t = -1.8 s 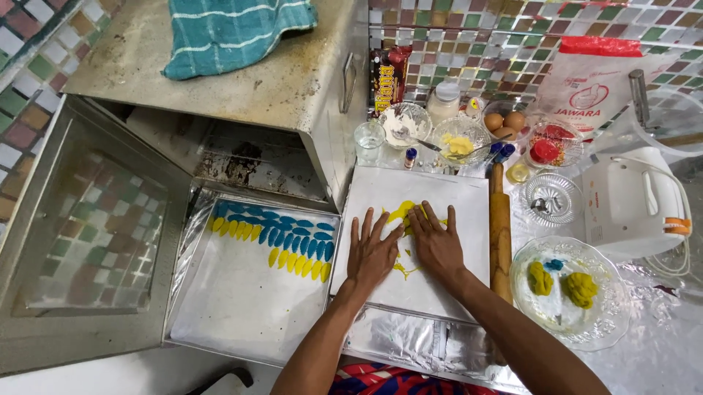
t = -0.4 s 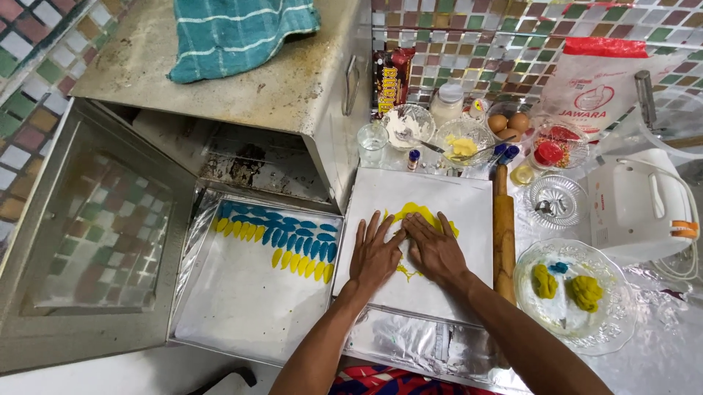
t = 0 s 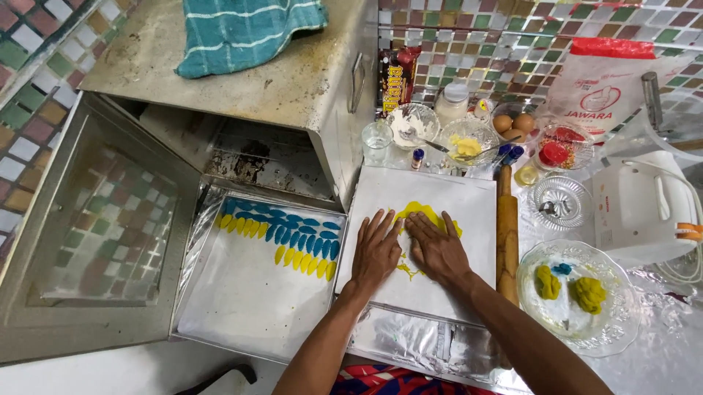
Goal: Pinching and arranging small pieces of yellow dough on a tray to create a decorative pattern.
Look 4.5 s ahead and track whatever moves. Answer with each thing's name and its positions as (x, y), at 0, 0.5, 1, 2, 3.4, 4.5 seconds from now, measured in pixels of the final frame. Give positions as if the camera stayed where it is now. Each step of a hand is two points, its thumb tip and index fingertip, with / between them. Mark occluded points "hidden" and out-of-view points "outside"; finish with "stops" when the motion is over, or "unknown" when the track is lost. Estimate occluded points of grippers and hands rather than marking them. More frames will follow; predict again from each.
left hand: (393, 241)/(403, 220) (394, 232)/(393, 233) (392, 232)/(392, 232) (406, 244)/(409, 234) (395, 231)/(397, 225) (413, 226)/(412, 224)
right hand: (414, 241)/(406, 222) (412, 240)/(405, 222) (411, 235)/(416, 206) (412, 253)/(420, 229) (410, 244)/(416, 242) (418, 240)/(421, 238)

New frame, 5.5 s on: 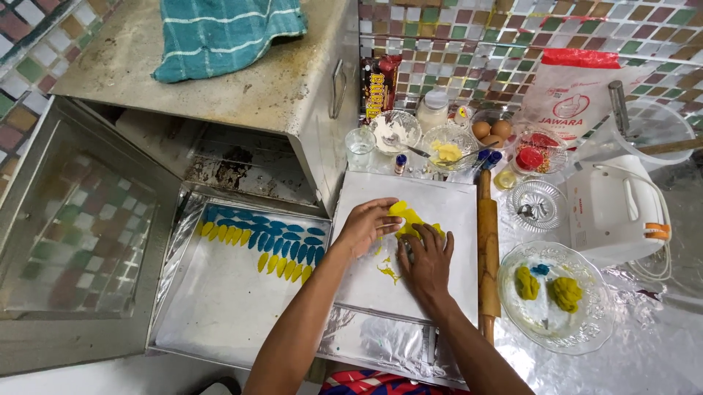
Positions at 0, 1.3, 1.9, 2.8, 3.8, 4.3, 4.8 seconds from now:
small leaf-shaped yellow dough piece: (397, 208) (252, 261) stops
left hand: (387, 211)/(396, 202) (253, 262)/(251, 257) (254, 260)/(254, 255) (255, 272)/(254, 256) (270, 243)/(270, 239) (379, 237)/(376, 221) (370, 233)/(371, 220)
right hand: (402, 243)/(406, 240) (401, 244)/(403, 240) (401, 244)/(403, 240) (401, 244)/(403, 240) (427, 237)/(422, 236) (403, 250)/(406, 244) (407, 252)/(403, 243)

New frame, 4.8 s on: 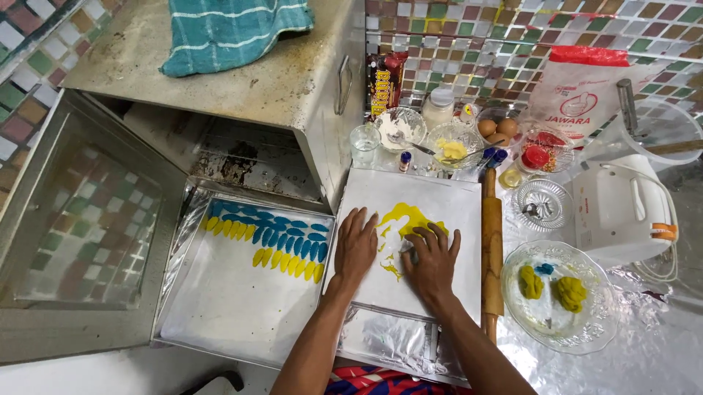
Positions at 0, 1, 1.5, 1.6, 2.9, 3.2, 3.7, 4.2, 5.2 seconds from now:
right hand: (411, 249)/(407, 240) (411, 251)/(410, 226) (400, 222)/(393, 211) (400, 222)/(394, 212) (411, 230)/(391, 212) (412, 231)/(391, 212) (409, 229)/(391, 211) (406, 232)/(391, 211) (404, 224)/(398, 211)

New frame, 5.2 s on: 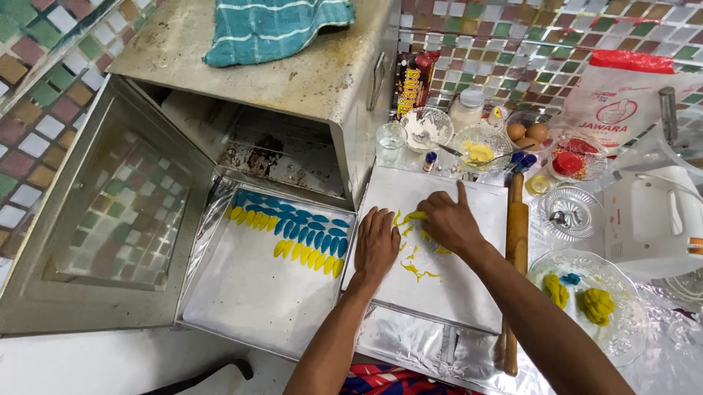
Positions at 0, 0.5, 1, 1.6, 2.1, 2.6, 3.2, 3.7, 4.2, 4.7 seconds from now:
small metal cookie cutter: hidden (436, 236) (425, 235) hidden hidden (421, 247) stops
left hand: (395, 228)/(393, 215) (402, 230)/(402, 219) (400, 234)/(405, 224) (396, 233)/(399, 211) (391, 230)/(390, 209) stops
right hand: (427, 224)/(421, 211) (433, 247)/(431, 226) (422, 240)/(420, 227) (414, 224)/(414, 211) (414, 204)/(415, 201) (421, 245)/(412, 238) (421, 222)/(421, 214) (440, 215)/(438, 206) (421, 217)/(410, 213) (423, 219)/(414, 212)

